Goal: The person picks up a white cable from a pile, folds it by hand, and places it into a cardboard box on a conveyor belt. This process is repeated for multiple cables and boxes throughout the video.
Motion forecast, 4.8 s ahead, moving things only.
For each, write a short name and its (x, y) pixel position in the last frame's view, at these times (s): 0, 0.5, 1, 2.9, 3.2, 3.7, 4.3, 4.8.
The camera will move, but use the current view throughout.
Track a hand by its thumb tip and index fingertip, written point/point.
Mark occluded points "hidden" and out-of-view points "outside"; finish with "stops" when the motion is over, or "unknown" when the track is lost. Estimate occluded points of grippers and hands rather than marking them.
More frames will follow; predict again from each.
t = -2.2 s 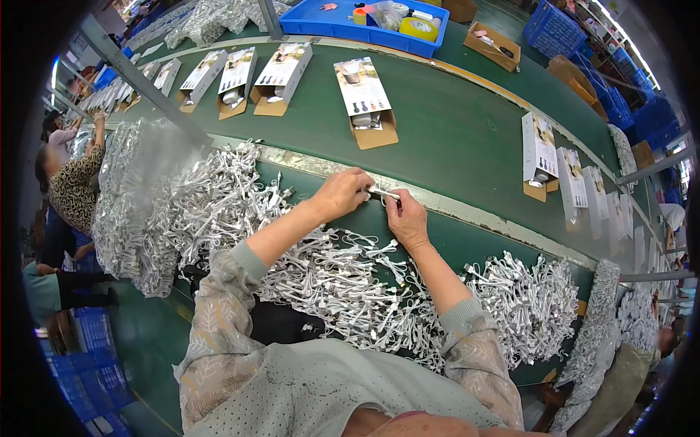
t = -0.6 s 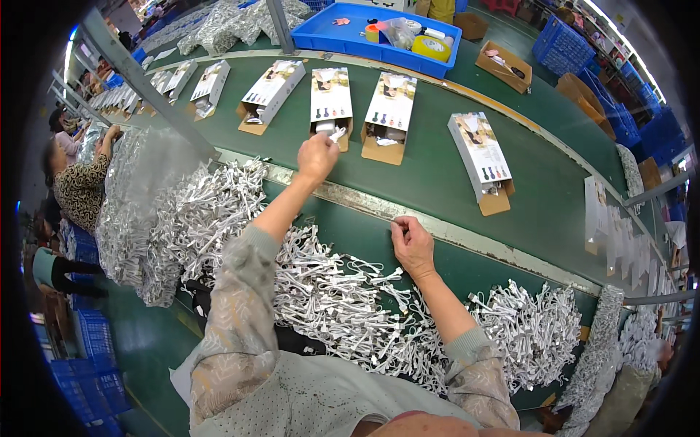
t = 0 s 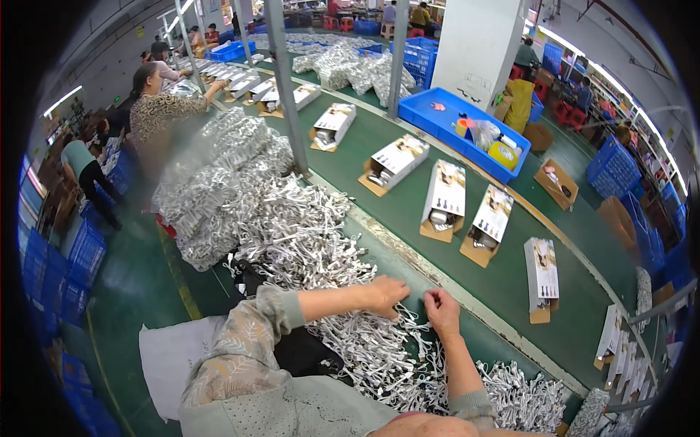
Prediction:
white folded cable: hidden (412, 314) (416, 305) (448, 246) (458, 226) hidden hidden hidden
white folded cable: hidden (404, 312) (399, 302) (401, 255) (406, 263) (414, 264) (443, 219) (441, 205)
white folded cable: hidden hidden hidden hidden hidden hidden (415, 322) (414, 278)
left hand: (395, 316)/(407, 293) (397, 314)/(401, 307) (396, 308)/(392, 308) (396, 254)/(397, 253) (394, 261)/(398, 259) (400, 262)/(404, 253) (396, 328)/(400, 322) (399, 294)/(396, 292)
right hand: (426, 298)/(429, 295) (408, 318)/(414, 313) (412, 307)/(414, 306) (451, 258)/(445, 259) (458, 226)/(452, 227) (427, 264)/(424, 269) (445, 228)/(442, 228) (437, 220)/(434, 226)

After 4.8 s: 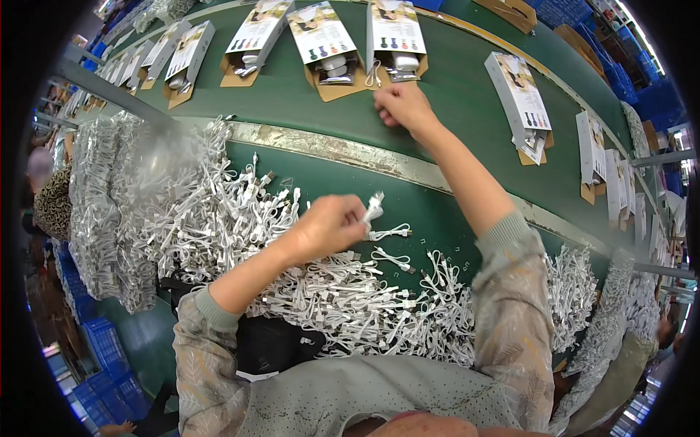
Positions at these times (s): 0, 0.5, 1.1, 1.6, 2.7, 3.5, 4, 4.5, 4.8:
white folded cable: (373, 208) (334, 148) (315, 71) (360, 76) hidden hidden hidden hidden hidden
white folded cable: (389, 232) (384, 195) (432, 91) hidden hidden hidden hidden hidden hidden
white folded cable: (392, 259) (392, 259) (392, 259) (400, 262) (253, 71) hidden hidden hidden hidden
white folded cable: hidden hidden hidden hidden hidden (339, 204) (310, 125) hidden hidden
white folded cable: hidden hidden hidden hidden hidden (364, 232) (391, 168) (377, 165) (372, 169)
left hand: (364, 229)/(359, 227) (325, 165)/(327, 159) (308, 82)/(306, 74) (384, 260)/(390, 245) (251, 79)/(248, 82) (321, 230)/(327, 205) (295, 138)/(293, 142) (347, 119)/(356, 98) (349, 168)/(349, 159)
right hand: (375, 97)/(375, 105) (402, 196)/(406, 194) (424, 91)/(429, 91) (443, 250)/(449, 240) (368, 145)/(362, 129) (385, 237)/(391, 230) (402, 180)/(406, 183) (391, 177)/(395, 172) (388, 177)/(394, 167)

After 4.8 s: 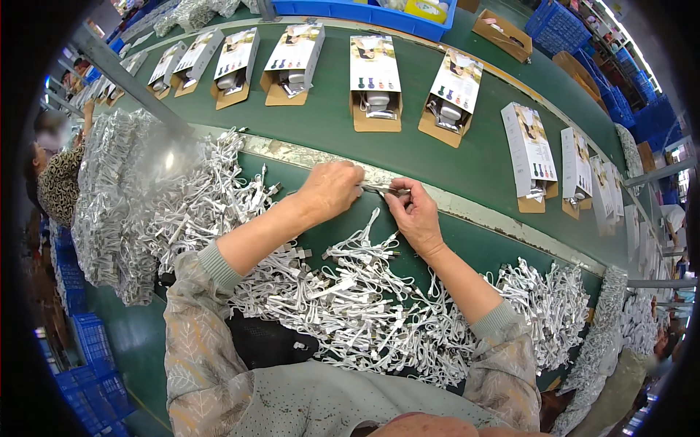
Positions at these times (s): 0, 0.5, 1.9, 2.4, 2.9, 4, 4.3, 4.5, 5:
white folded cable: (375, 190) (312, 90) hidden hidden hidden hidden hidden hidden hidden
white folded cable: hidden (371, 197) (267, 85) (301, 83) hidden hidden hidden hidden hidden
white folded cable: (369, 225) (369, 225) (369, 225) (346, 189) (391, 215) hidden hidden hidden hidden
white folded cable: hidden hidden hidden hidden (345, 218) (312, 211) (310, 206) (307, 206) (313, 206)
white folded cable: hidden hidden hidden hidden hidden (362, 258) (362, 227) (350, 230) (342, 230)
left hand: (354, 187)/(355, 179) (318, 97)/(305, 99) (269, 93)/(264, 96) (326, 170)/(328, 158) (333, 235)/(329, 232) (305, 223)/(301, 219) stops
right hand: (390, 198)/(396, 189) (382, 211)/(388, 201) (338, 172)/(336, 169) (366, 201)/(371, 197) (404, 226)/(407, 228) (372, 272)/(372, 239) (375, 243)/(383, 221) (364, 240)/(371, 222) (353, 234)/(354, 230)

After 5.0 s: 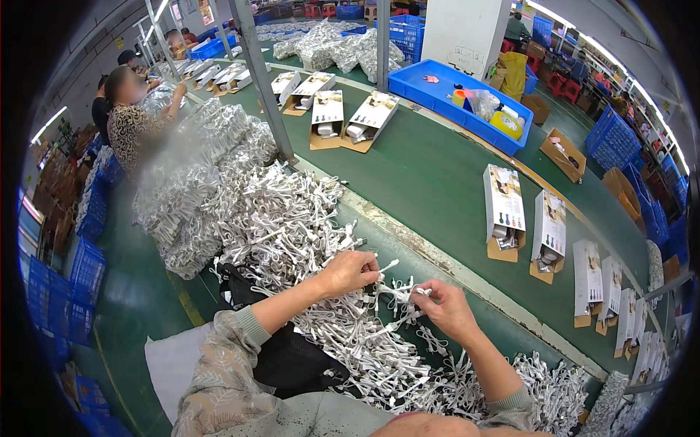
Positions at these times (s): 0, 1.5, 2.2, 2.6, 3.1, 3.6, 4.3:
white folded cable: (407, 292) (452, 248) (458, 199) (472, 212) (500, 231) hidden hidden
white folded cable: hidden hidden (403, 277) (402, 285) (408, 221) (447, 205) hidden
left hand: (375, 276)/(371, 271) (397, 288)/(406, 285) (382, 284)/(378, 281) (397, 289)/(393, 290) (395, 232)/(390, 231) (437, 216)/(431, 218) (418, 276)/(423, 268)
right hand: (415, 297)/(416, 295) (447, 255)/(440, 252) (451, 203)/(448, 214) (473, 218)/(476, 220) (487, 245)/(488, 245) (510, 256)/(509, 252) (444, 302)/(446, 302)

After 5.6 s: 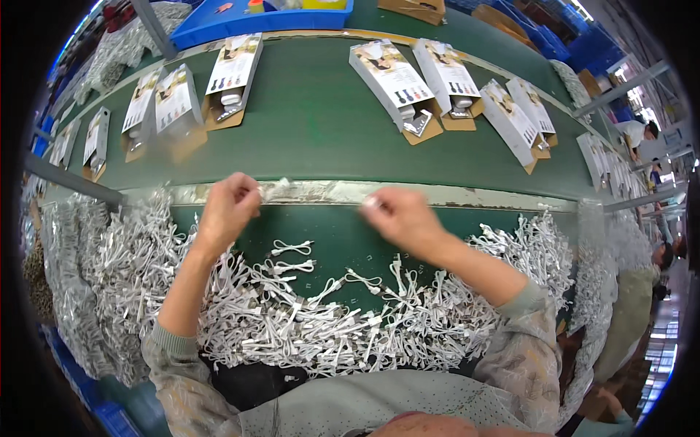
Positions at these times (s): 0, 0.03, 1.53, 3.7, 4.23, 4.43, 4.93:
white folded cable: (370, 203) (372, 175) (331, 200) hidden hidden hidden hidden
white folded cable: (291, 248) (291, 248) (305, 266) (315, 157) hidden hidden hidden
white folded cable: hidden hidden hidden (319, 281) (308, 256) (282, 236) (276, 244)
left hand: (263, 193)/(262, 196) (257, 183)/(257, 187) (291, 274)/(287, 266) (311, 162)/(311, 149) (298, 265)/(294, 258) (273, 248)/(266, 242) (263, 256)/(256, 250)
right hand: (367, 209)/(372, 204) (388, 191)/(393, 188) (350, 199)/(353, 197) (340, 282)/(337, 271) (324, 264)/(324, 250) (304, 293)/(299, 265) (306, 275)/(300, 263)

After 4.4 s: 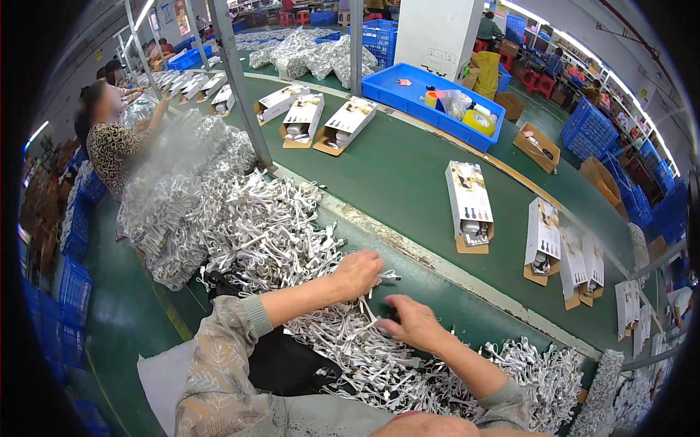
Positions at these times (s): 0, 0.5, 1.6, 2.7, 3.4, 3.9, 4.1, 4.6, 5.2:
white folded cable: (387, 276) (379, 280) (408, 193) hidden hidden hidden hidden hidden hidden
white folded cable: hidden (377, 308) (399, 272) (421, 253) (489, 226) (507, 234) hidden hidden hidden
white folded cable: hidden hidden (401, 285) (415, 269) (398, 191) (430, 187) hidden hidden hidden
white folded cable: hidden hidden hidden hidden (420, 335) (420, 335) (420, 335) (424, 318) (390, 231)
white folded cable: hidden hidden hidden hidden (442, 344) (442, 344) (442, 344) (441, 312) (430, 198)
left hand: (375, 280)/(374, 274) (364, 281)/(362, 274) (403, 195)/(406, 186) (399, 261)/(406, 256) (385, 200)/(382, 199) (423, 187)/(422, 186) (442, 223)/(444, 215) (405, 316)/(405, 310) (373, 239)/(369, 239)
right hand: (382, 322)/(389, 302) (387, 312)/(388, 301) (398, 282)/(396, 287) (421, 258)/(413, 261) (486, 233)/(484, 237) (508, 233)/(513, 230) (506, 260)/(509, 257) (447, 313)/(452, 313) (432, 211)/(435, 205)

